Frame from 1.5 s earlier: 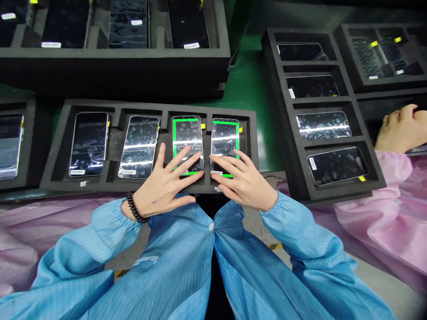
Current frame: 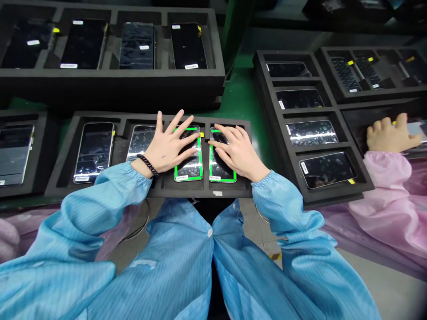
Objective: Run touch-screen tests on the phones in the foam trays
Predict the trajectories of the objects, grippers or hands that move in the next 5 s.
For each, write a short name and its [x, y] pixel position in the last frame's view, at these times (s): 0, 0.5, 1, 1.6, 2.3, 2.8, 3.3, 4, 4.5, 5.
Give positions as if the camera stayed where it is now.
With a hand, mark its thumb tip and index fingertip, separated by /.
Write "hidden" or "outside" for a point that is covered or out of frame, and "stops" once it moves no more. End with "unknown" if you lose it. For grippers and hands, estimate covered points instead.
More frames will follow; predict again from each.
left hand: [198, 149]/[201, 134] [199, 150]/[201, 134] [200, 145]/[202, 129] [193, 132]/[192, 113] [154, 154]/[157, 139] [151, 154]/[155, 138] stops
right hand: [216, 148]/[208, 143] [213, 150]/[207, 144] [211, 152]/[206, 139] [224, 140]/[215, 124] [198, 133]/[195, 127] [202, 132]/[197, 124] [201, 181]/[197, 177] [188, 178]/[184, 173] [181, 179]/[177, 173] [204, 157]/[197, 157]

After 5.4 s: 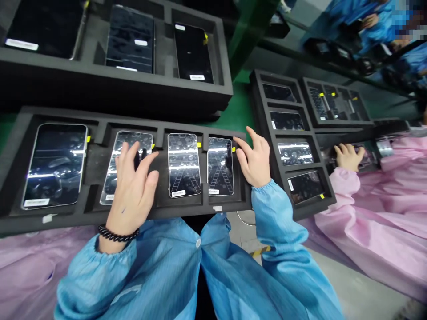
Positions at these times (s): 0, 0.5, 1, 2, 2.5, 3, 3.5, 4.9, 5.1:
left hand: [154, 172]/[160, 154] [152, 173]/[154, 156] [150, 174]/[151, 155] [147, 175]/[153, 155] [148, 176]/[152, 154] [148, 175]/[149, 153] [149, 176]/[150, 152] [126, 180]/[139, 163] [126, 180]/[139, 162]
right hand: [238, 149]/[234, 140] [230, 158]/[225, 152] [225, 183]/[216, 178] [214, 143]/[208, 139] [220, 163]/[213, 157] [230, 185]/[221, 176] [241, 203]/[229, 198] [194, 159]/[189, 153] [190, 168]/[186, 162]

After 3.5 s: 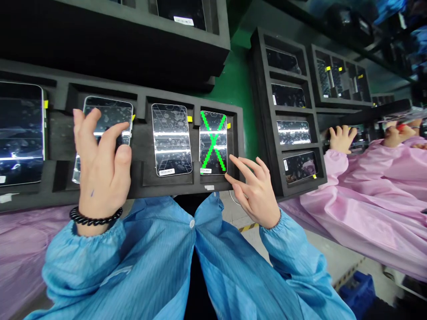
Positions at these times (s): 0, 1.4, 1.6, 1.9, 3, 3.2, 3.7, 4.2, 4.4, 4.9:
left hand: [128, 150]/[129, 122] [97, 153]/[113, 133] [96, 152]/[113, 132] [97, 152]/[113, 132] [101, 152]/[113, 134] [102, 152]/[113, 134] [100, 152]/[114, 135] [99, 151]/[114, 136] [101, 151]/[117, 136] outside
right hand: [234, 182]/[222, 178] [183, 133]/[178, 129] [179, 144]/[175, 138] [173, 162]/[168, 155] [159, 112]/[154, 105] [159, 114]/[155, 107] [169, 142]/[168, 136] [187, 170]/[183, 165] [183, 172]/[187, 178] [171, 203]/[164, 189]

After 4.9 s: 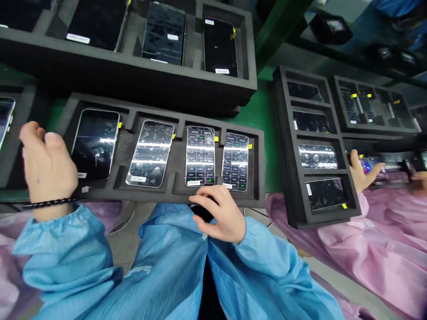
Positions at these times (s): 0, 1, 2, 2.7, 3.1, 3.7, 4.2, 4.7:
left hand: [44, 131]/[30, 120] [206, 151]/[215, 138] [203, 149]/[212, 141] [182, 215]/[193, 178] [182, 217]/[192, 180] [182, 217]/[191, 180] [182, 217]/[191, 177] [182, 217]/[191, 176]
right hand: [197, 211]/[192, 198] [251, 152]/[247, 141] [260, 171]/[255, 161] [238, 197]/[229, 184] [237, 198]/[230, 181] [238, 198]/[233, 179] [239, 198]/[240, 176] [239, 199]/[236, 179]

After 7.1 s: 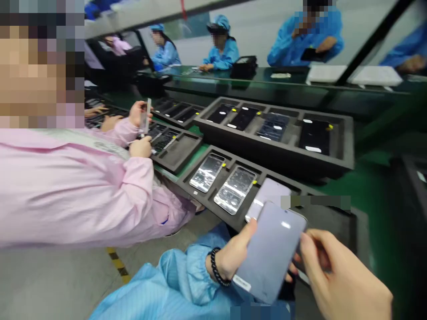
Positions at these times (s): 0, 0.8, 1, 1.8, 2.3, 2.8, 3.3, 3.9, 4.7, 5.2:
smartphone with protective film: [270, 252] [283, 264] [282, 273] [292, 284] [292, 283] [286, 264] [305, 250] [325, 235] stops
smartphone with protective film: [268, 197] [268, 197] [268, 197] [268, 197] [268, 197] [268, 197] [268, 197] [257, 199] [287, 262] [298, 285]
right hand: [299, 236]/[298, 241] [294, 254]/[292, 261] [305, 234]/[303, 244] [346, 236]/[321, 219] [337, 231]/[312, 217] [388, 244]/[338, 233] outside/[417, 285] [371, 283]/[357, 260] [350, 266]/[348, 291] outside

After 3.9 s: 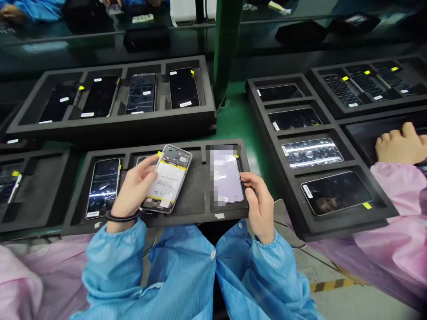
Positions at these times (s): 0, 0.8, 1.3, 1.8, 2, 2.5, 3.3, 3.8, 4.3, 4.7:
smartphone with protective film: [167, 179] [200, 218] [199, 238] [204, 230] [203, 225] [209, 220] [169, 190] [189, 176] stops
left hand: [170, 173]/[168, 159] [174, 194]/[216, 205] [168, 216]/[218, 224] [190, 198]/[226, 211] [182, 194]/[220, 194] [156, 190]/[206, 185] [134, 177]/[168, 168] [153, 223]/[161, 194] [183, 237]/[181, 201] [183, 232]/[183, 197]
right hand: [248, 188]/[241, 177] [216, 200]/[225, 216] [218, 291]/[225, 269] [203, 191]/[206, 203] [216, 178]/[197, 178] [214, 159]/[194, 157] [293, 168]/[267, 187] [243, 209]/[230, 202] [225, 218]/[219, 195] [225, 219]/[220, 196]

